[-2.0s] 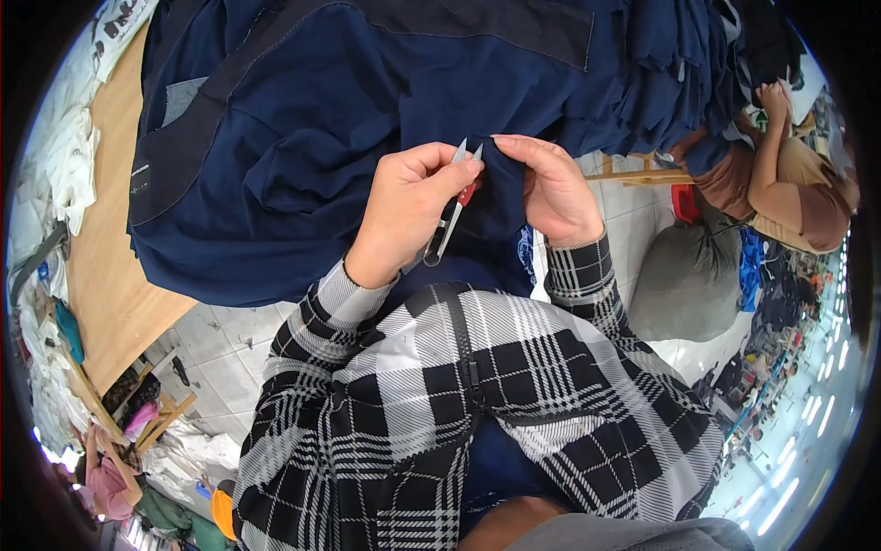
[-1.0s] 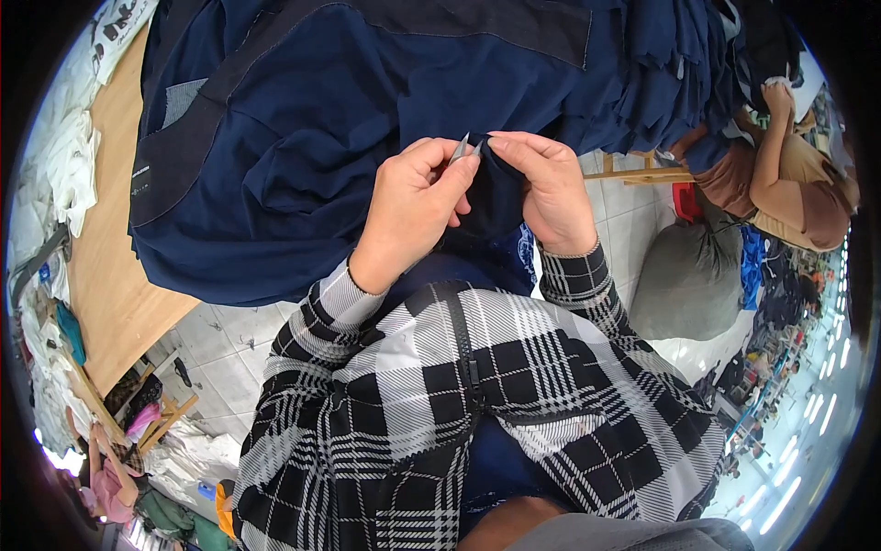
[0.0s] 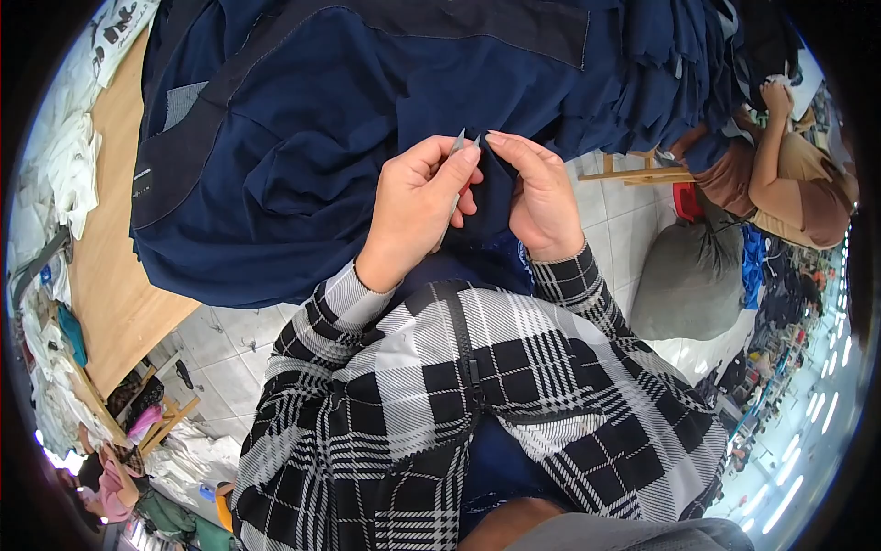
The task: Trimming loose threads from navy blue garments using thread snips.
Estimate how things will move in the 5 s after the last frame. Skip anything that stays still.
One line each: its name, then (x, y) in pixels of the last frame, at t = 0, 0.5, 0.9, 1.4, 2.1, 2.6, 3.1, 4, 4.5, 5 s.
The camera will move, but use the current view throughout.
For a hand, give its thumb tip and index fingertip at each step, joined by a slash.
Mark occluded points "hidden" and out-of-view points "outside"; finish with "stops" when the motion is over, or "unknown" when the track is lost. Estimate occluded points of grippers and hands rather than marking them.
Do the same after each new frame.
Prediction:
metal thread snips with red grip: (456, 172) (471, 159) (471, 161) (473, 166) (471, 170) (471, 167) (469, 156) (440, 146) (438, 149) (415, 140)
left hand: (472, 151)/(482, 156) (482, 165)/(466, 150) (483, 169)/(467, 147) (491, 178)/(480, 138) (495, 181)/(480, 139) (496, 177)/(480, 141) (489, 167)/(478, 141) (474, 153)/(456, 139) (468, 153)/(470, 109) (460, 152)/(448, 97)
right hand: (501, 137)/(484, 133) (508, 136)/(493, 129) (505, 139)/(492, 130) (509, 137)/(496, 126) (510, 138)/(496, 129) (511, 135)/(495, 130) (505, 137)/(490, 129) (490, 157)/(477, 146) (485, 158)/(478, 148) (492, 161)/(483, 122)

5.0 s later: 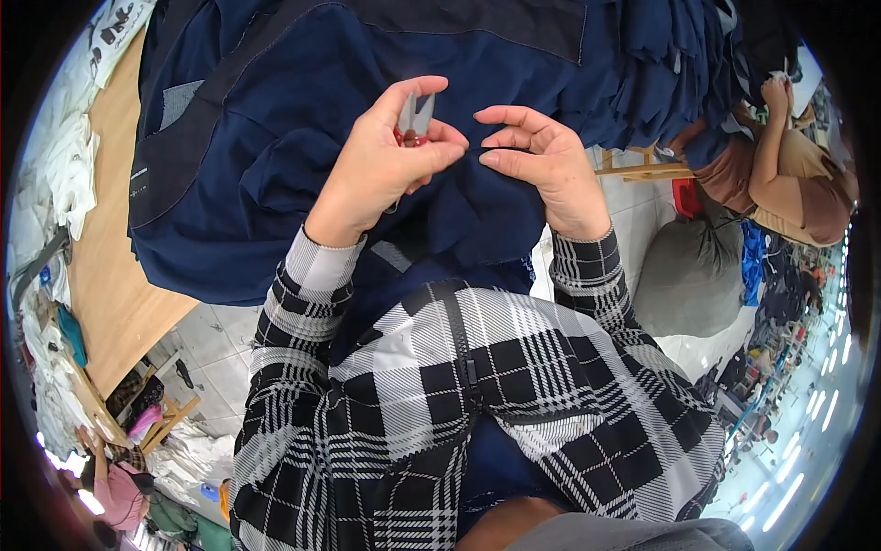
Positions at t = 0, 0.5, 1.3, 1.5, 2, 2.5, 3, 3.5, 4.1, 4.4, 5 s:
metal thread snips with red grip: (412, 135) (404, 133) (437, 146) (446, 139) (387, 136) (432, 140) (402, 143) (338, 132) (342, 134) (389, 140) (388, 134)
left hand: (457, 147)/(445, 92) (447, 147)/(440, 86) (459, 161)/(459, 65) (463, 157)/(461, 61) (434, 125)/(416, 84) (463, 158)/(456, 146) (442, 120)/(448, 136) (366, 100)/(381, 111) (393, 131)/(367, 93) (433, 148)/(428, 133) (426, 139)/(421, 140)
right hand: (490, 157)/(480, 117) (486, 159)/(477, 119) (485, 170)/(476, 119) (480, 167)/(471, 119) (489, 157)/(481, 108) (483, 151)/(475, 96) (481, 139)/(467, 132) (486, 127)/(472, 122) (494, 129)/(479, 118) (484, 135)/(469, 122) (462, 169)/(449, 150)

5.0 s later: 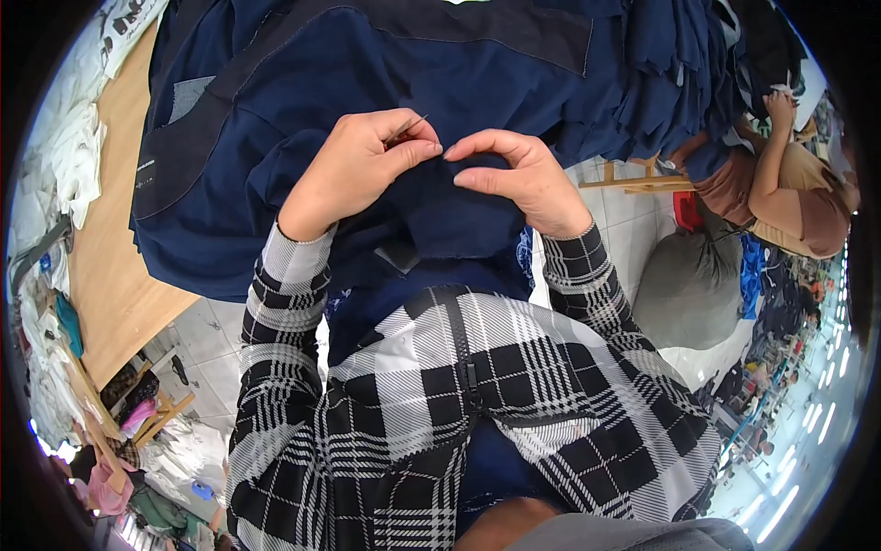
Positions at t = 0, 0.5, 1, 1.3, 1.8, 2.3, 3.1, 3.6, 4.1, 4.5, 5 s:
metal thread snips with red grip: (396, 138) (381, 118) (381, 157) (385, 162) (388, 162) (395, 171) (390, 144) (382, 152) (402, 160) (398, 141) (403, 136)
left hand: (434, 144)/(429, 145) (430, 124)/(426, 129) (401, 178)/(392, 145) (401, 184)/(377, 153) (399, 179)/(375, 152) (405, 186)/(383, 160) (442, 168)/(435, 119) (431, 169)/(426, 140) (451, 164)/(443, 119) (448, 149)/(437, 107) (446, 151)/(433, 83)
right hand: (468, 174)/(456, 155) (463, 185)/(438, 167) (459, 182)/(425, 136) (456, 186)/(419, 139) (454, 186)/(416, 139) (452, 190)/(414, 140) (469, 165)/(474, 84) (495, 134)/(490, 95) (469, 145)/(472, 89) (476, 151)/(476, 92) (471, 160)/(475, 94)

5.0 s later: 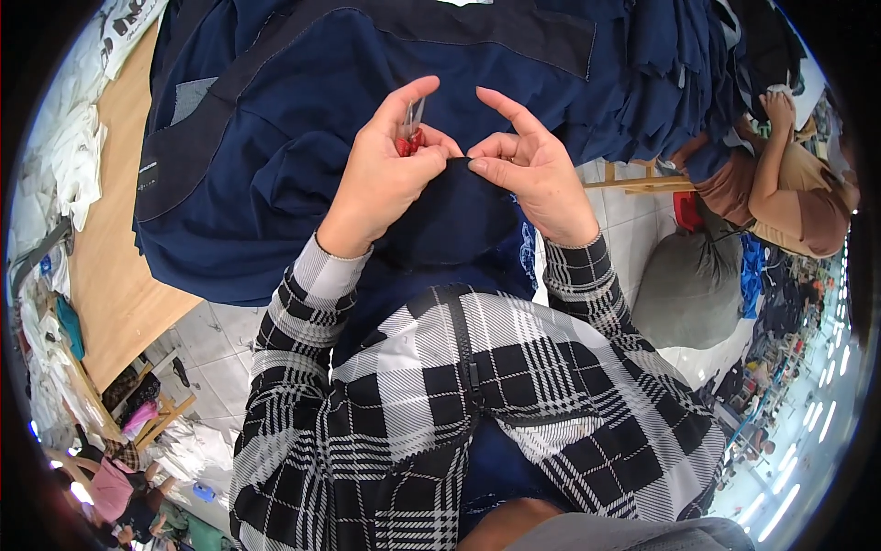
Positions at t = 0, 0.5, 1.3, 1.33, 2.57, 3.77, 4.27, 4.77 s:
metal thread snips with red grip: (409, 141) (421, 143) (457, 184) (458, 184) (460, 187) (456, 181) (408, 134) (437, 133)
left hand: (452, 155)/(438, 87) (448, 165)/(430, 77) (471, 160)/(478, 160) (471, 159)/(478, 161) (477, 150)/(482, 161) (467, 135)/(474, 149) (432, 113)/(434, 115) (464, 149)/(465, 90)
right hand: (477, 164)/(480, 98) (474, 181)/(476, 100) (505, 136)/(506, 97) (506, 136)/(506, 97) unknown

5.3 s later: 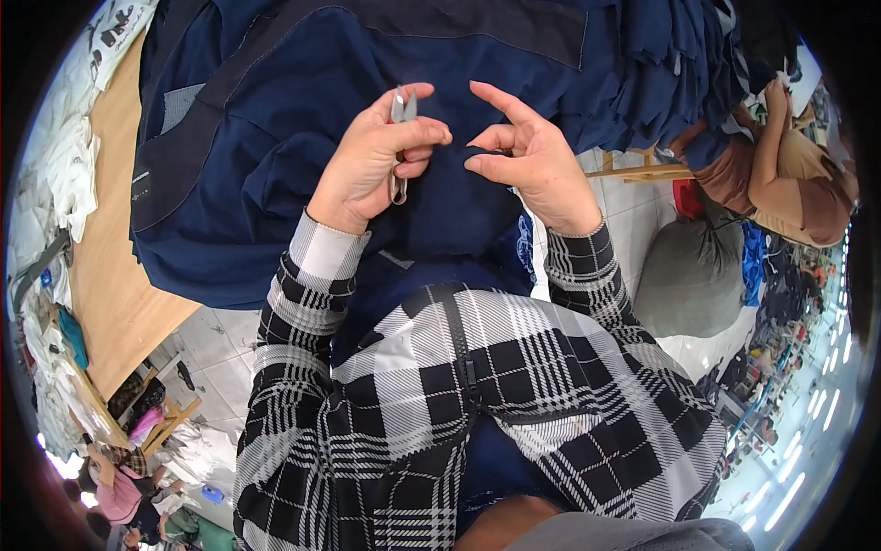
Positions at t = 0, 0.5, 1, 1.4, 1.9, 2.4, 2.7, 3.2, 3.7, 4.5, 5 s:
metal thread snips with red grip: (401, 135) (387, 128) (389, 130) (404, 144) (438, 165) (447, 177) (413, 169) (428, 156) (386, 146) (394, 150) (398, 151)
left hand: (440, 130)/(434, 94) (438, 125)/(423, 90) (442, 119)/(428, 87) (449, 121)/(450, 128) (474, 163)/(467, 154) (465, 172)/(473, 145) (446, 159)/(445, 146) (455, 159)/(438, 144) (433, 133)/(431, 135) (440, 134)/(439, 140) (443, 136)/(444, 139)
right hand: (475, 163)/(476, 93) (476, 156)/(481, 86) (473, 160)/(471, 108) (475, 153)/(481, 109) (482, 130)/(480, 117) (494, 135)/(481, 121) (492, 132)/(476, 118) (481, 140)/(461, 131) (474, 139)/(461, 129) (471, 148)/(461, 138) (478, 147)/(466, 139)

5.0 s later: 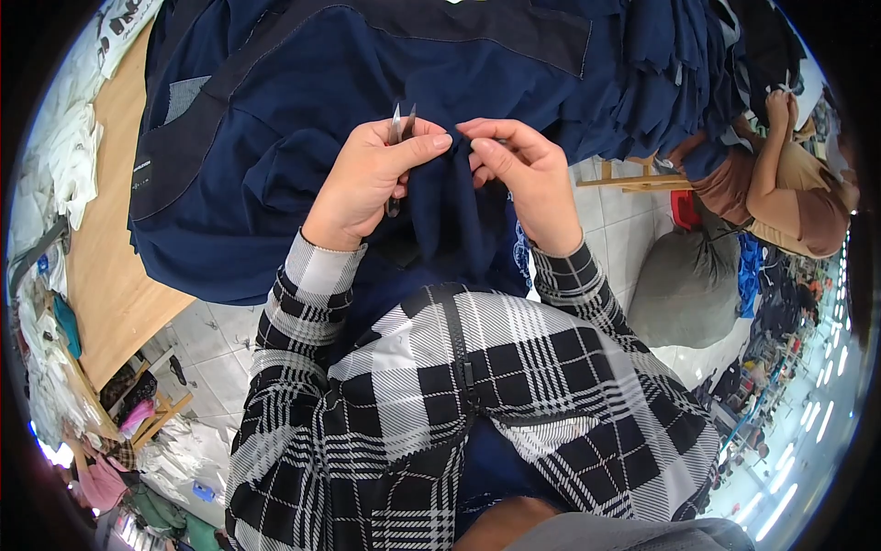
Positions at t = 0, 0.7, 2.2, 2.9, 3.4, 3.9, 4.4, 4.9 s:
metal thread snips with red grip: (399, 149) (397, 151) (410, 140) (427, 163) (435, 185) (394, 160) (384, 179) (322, 212)
navy blue garment with dark yoke: (394, 157) (393, 156) (389, 157) (391, 156) (387, 155) (387, 158) (363, 154) (288, 181)
left hand: (444, 135)/(445, 139) (440, 139)/(437, 140) (445, 136)/(446, 144) (452, 169)/(431, 125) (472, 189)/(445, 154) (440, 163)/(443, 155) (442, 181)/(429, 177) (364, 202)/(344, 199)
right hand: (478, 148)/(466, 140) (476, 146)/(457, 137) (466, 162)/(458, 107) (471, 141)/(470, 99) (473, 138)/(466, 101) (483, 136)/(469, 99) (456, 125)/(436, 89) (361, 136)/(334, 107)

